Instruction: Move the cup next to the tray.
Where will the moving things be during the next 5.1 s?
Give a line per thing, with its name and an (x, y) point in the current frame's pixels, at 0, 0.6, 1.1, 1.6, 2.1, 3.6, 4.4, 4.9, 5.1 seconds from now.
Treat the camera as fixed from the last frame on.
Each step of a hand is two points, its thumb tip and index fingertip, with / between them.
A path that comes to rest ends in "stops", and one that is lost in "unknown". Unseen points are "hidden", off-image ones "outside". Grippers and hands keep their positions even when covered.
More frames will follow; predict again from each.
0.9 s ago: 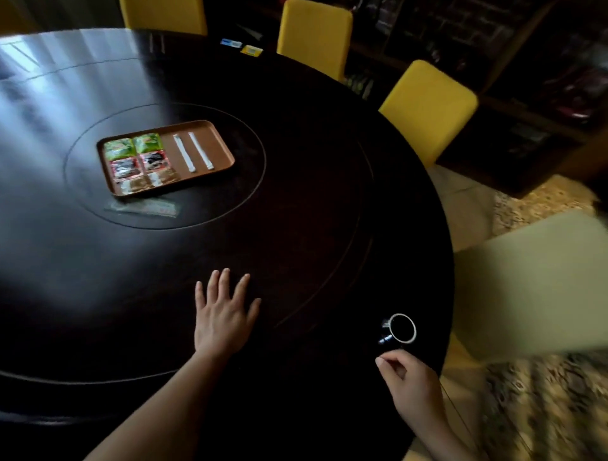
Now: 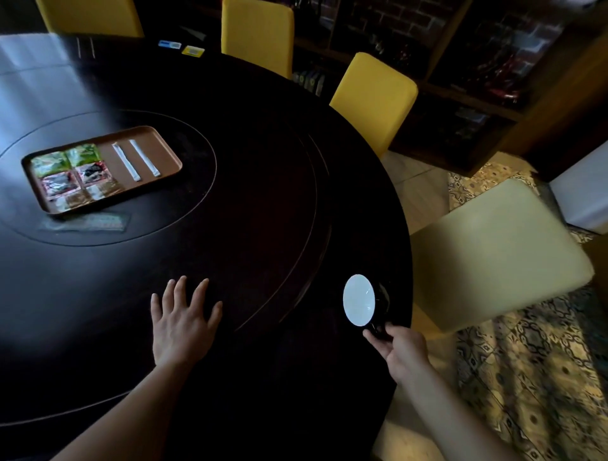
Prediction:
black cup with white interior: (366, 301) (359, 304) (370, 311) (371, 311) (371, 310) (203, 142) (187, 132) stops
left hand: (218, 303)/(202, 281) (218, 304)/(202, 281) (218, 304)/(203, 280) (219, 304)/(204, 279) (219, 303)/(203, 280) (178, 237)/(158, 221) stops
right hand: (384, 328)/(381, 324) (368, 338)/(364, 331) (376, 342)/(370, 338) (377, 341)/(378, 344) (366, 336)/(373, 353) (211, 155)/(218, 164) (193, 144)/(202, 151) (191, 148)/(197, 152) (190, 147)/(196, 152)

